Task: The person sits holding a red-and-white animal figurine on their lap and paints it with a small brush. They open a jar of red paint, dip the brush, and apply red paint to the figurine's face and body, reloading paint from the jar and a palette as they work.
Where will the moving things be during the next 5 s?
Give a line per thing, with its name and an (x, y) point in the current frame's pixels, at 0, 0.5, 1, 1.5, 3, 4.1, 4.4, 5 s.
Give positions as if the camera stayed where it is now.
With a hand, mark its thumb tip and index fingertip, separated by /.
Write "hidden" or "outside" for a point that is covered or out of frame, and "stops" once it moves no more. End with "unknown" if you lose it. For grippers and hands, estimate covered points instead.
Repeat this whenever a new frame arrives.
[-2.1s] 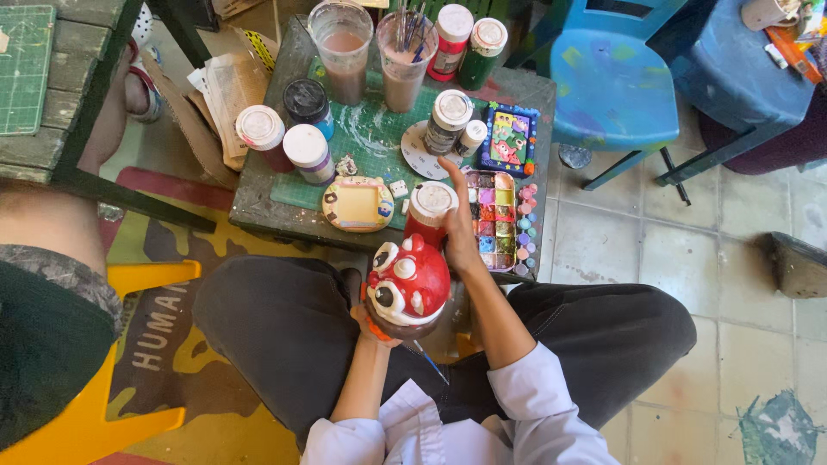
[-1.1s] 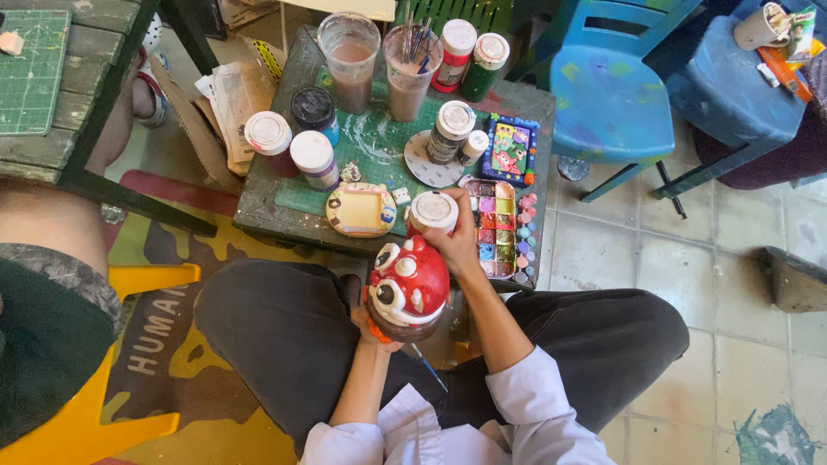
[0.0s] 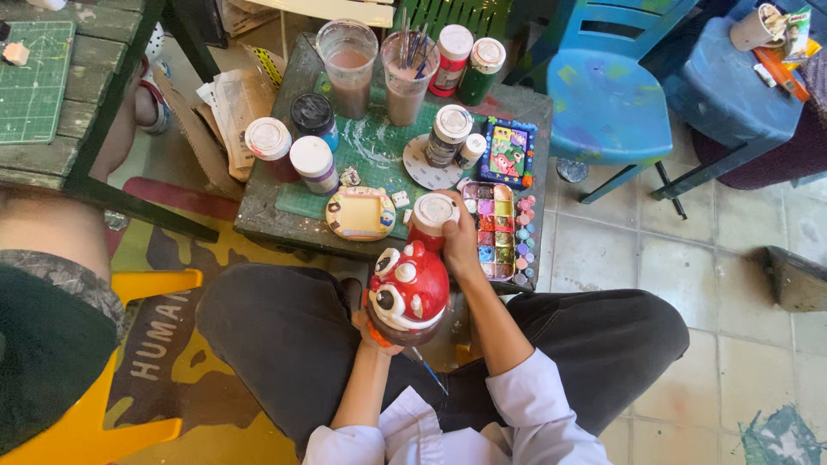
red-and-white animal figurine: (407, 294) (406, 294) (405, 298) (400, 282) (372, 280) (331, 226) (402, 220) (414, 236)
bright red paint jar with white lid: (432, 220) (435, 222) (435, 233) (435, 216) (358, 85) (337, 33) stops
dark red paint jar: (275, 156) (275, 156) (275, 156) (275, 156) (275, 156) (492, 119) (508, 324) (489, 361)
white jar lid with red inside: (267, 137) (267, 137) (267, 137) (267, 137) (267, 137) (527, 66) (529, 284) (495, 317)
left hand: (360, 270)/(408, 237) (358, 298)/(407, 242) (353, 297)/(413, 240) (350, 296)/(415, 222) (319, 248)/(377, 209) (325, 261)/(292, 208) (418, 255)/(319, 197) (425, 271)/(348, 205)
right hand: (443, 207)/(424, 176) (469, 190)/(419, 185) (464, 217)/(432, 171) (434, 212)/(432, 166) (316, 81)/(349, 14) (548, 68)/(514, 23) (560, 285)/(500, 264) (525, 316)/(481, 296)

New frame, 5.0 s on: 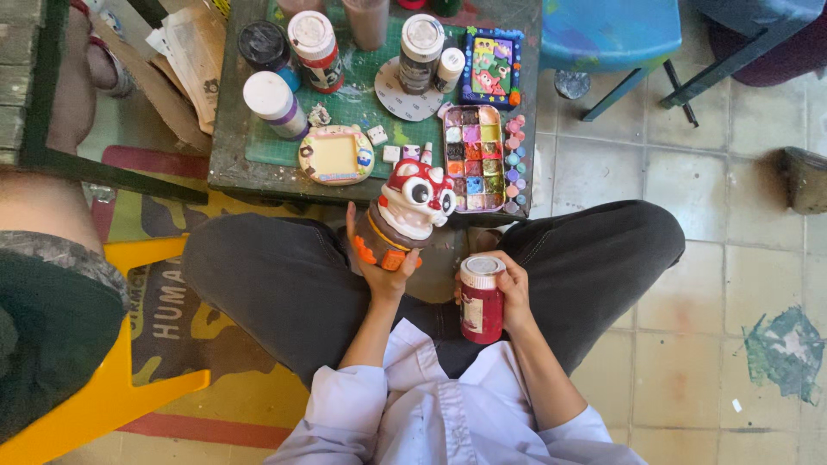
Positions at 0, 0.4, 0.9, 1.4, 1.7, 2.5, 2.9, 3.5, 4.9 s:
red-and-white animal figurine: (406, 214) (346, 213) (331, 223) (355, 210) (358, 220) (352, 225) (261, 175) (238, 160) (248, 157)
dark red paint jar: (481, 305) (480, 227) (366, 94) (357, 86) stops
white jar lid with red inside: (482, 270) (492, 193) (363, 75) (353, 65) stops
thin blue-handled paintbrush: hidden (407, 266) (400, 273) (415, 274) (416, 284) (415, 285) (408, 275) (414, 255) (451, 245)
left hand: (418, 242)/(348, 195) (321, 240)/(319, 205) (296, 256)/(327, 213) (308, 237)/(350, 189) (300, 245)/(343, 183) (297, 252)/(344, 192) (284, 247)/(338, 211) (334, 219)/(343, 257) (315, 213)/(334, 230)
right hand: (502, 269)/(469, 254) (488, 185)/(488, 160) (329, 89)/(363, 20) (395, 234)/(382, 112) (390, 246)/(336, 138) (375, 235)/(294, 156) (289, 197)/(199, 106) (242, 192)/(149, 88) (479, 249)/(475, 251)

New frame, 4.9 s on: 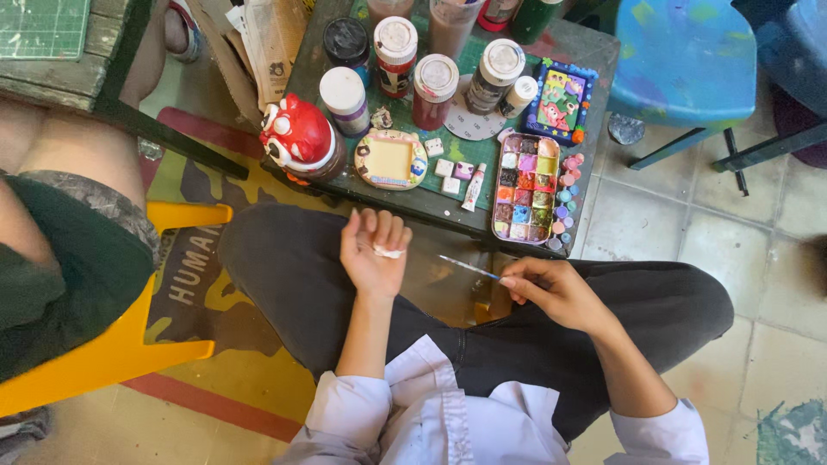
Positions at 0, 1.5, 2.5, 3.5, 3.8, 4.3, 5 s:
dark red paint jar: (433, 97) (479, 233) (464, 271) (466, 252) (460, 246) (453, 247) (463, 282)
white jar lid with red inside: (435, 75) (498, 210) (497, 253) (492, 145) (500, 155) stops
thin blue-handled paintbrush: (481, 271) (515, 185) (542, 216) (531, 118) (573, 155) (664, 310) (625, 345)
left hand: (353, 210)/(368, 231) (492, 265)/(481, 231) (462, 312)/(472, 279) (469, 280)/(483, 235) (459, 260)/(471, 218) (449, 260)/(457, 217) (459, 314)/(460, 256)
right hand: (509, 281)/(504, 283) (470, 214)/(506, 204) (505, 294)/(521, 239) (481, 158)/(515, 122) (583, 175)/(567, 184) (676, 343)/(675, 326) (667, 360)/(654, 346)

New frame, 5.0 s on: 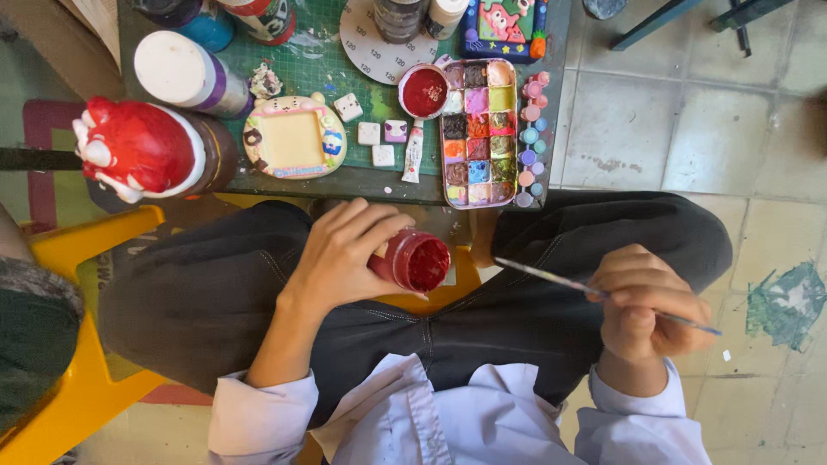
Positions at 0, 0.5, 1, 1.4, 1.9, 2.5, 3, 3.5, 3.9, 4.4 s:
dark red paint jar: (412, 260) (427, 256) (429, 257) (430, 261) (425, 258) (431, 266) (431, 267) (407, 231) (316, 81) (302, 16)
thin blue-handled paintbrush: (605, 296) (574, 326) (581, 308) (571, 313) (576, 296) (482, 299) (471, 301) (581, 249) (587, 233) (584, 217)
left hand: (420, 286)/(407, 222) (431, 282)/(421, 225) (435, 287)/(425, 224) (432, 290)/(424, 228) (436, 280)/(423, 223) (435, 285)/(431, 227) (436, 287)/(434, 227) (426, 256)/(404, 194) (380, 118)/(309, 71) (364, 40)/outside
right hand: (653, 312)/(638, 290) (615, 359)/(582, 326) (638, 333)/(606, 307) (617, 336)/(588, 310) (618, 318)/(592, 297) (462, 312)/(470, 291) (450, 300)/(456, 282) (638, 238)/(601, 249) (651, 217)/(611, 234) (644, 204)/(608, 219)

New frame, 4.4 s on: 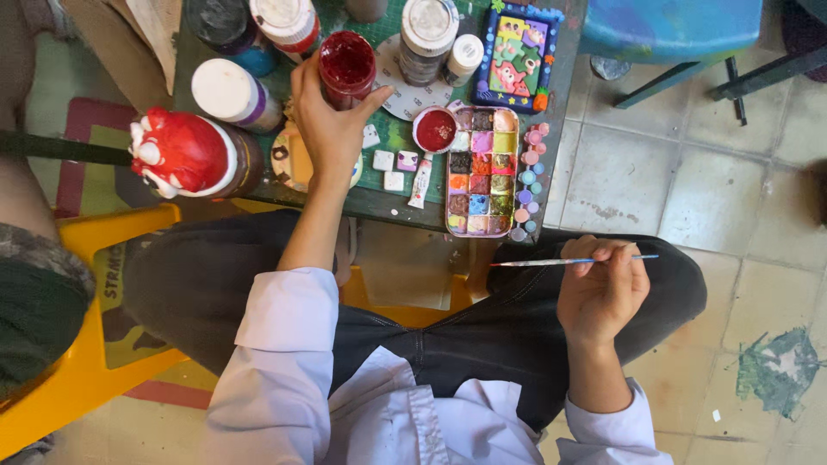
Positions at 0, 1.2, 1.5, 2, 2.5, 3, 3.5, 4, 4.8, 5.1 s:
red-and-white animal figurine: (193, 155) (174, 155) (174, 153) (248, 210) (475, 287) (457, 284) (413, 280) (408, 301) stops
thin blue-handled paintbrush: (575, 261) (151, 56) (132, 35) (314, 66) (535, 174) (561, 221) (692, 316) (611, 377) (575, 385) (575, 388)
small crumpled white tissue: hidden (314, 252) (321, 252) (338, 279) hidden hidden hidden hidden hidden hidden
left hand: (395, 87)/(332, 41) (256, 212)/(287, 198) (252, 217)/(292, 201) (245, 241)/(357, 214) (373, 255)/(475, 266) (391, 304)/(426, 260) (393, 335)/(357, 258) (419, 348)/(332, 271) (424, 354)/(330, 282) (425, 355)/(331, 283)
right hand: (629, 255)/(597, 265) (232, 200)/(109, 53) (221, 186)/(105, 43) (339, 213)/outside (528, 308)/(514, 114) (563, 363)/(576, 157) (733, 373)/(723, 324) (650, 419)/(636, 368) (588, 400)/(575, 372) (582, 397)/(573, 376)

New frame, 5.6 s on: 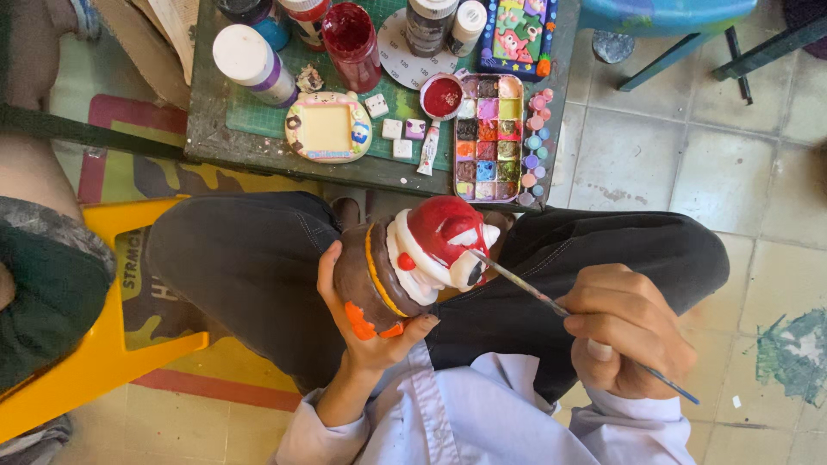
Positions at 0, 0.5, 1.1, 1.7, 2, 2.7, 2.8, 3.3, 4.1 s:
red-and-white animal figurine: (413, 262) (411, 262) (407, 263) (403, 264) (401, 264) (396, 264) (396, 264) (399, 270) (401, 271)
thin blue-handled paintbrush: (584, 325) (597, 327) (589, 325) (566, 329) (582, 333) (572, 316) (575, 317) (572, 320) (580, 301)
left hand: (430, 320)/(336, 247) (428, 319)/(335, 248) (423, 319)/(329, 248) (417, 322)/(325, 249) (414, 322)/(324, 249) (405, 320)/(324, 246) (404, 320)/(325, 245) (399, 325)/(325, 248) (398, 325)/(330, 248)
right hand: (591, 331)/(581, 315) (604, 336)/(585, 311) (592, 330)/(577, 318) (570, 329)/(562, 317) (580, 327)/(569, 317) (574, 315)/(562, 304) (572, 315)/(560, 304) (586, 325)/(571, 310) (601, 309)/(578, 296)

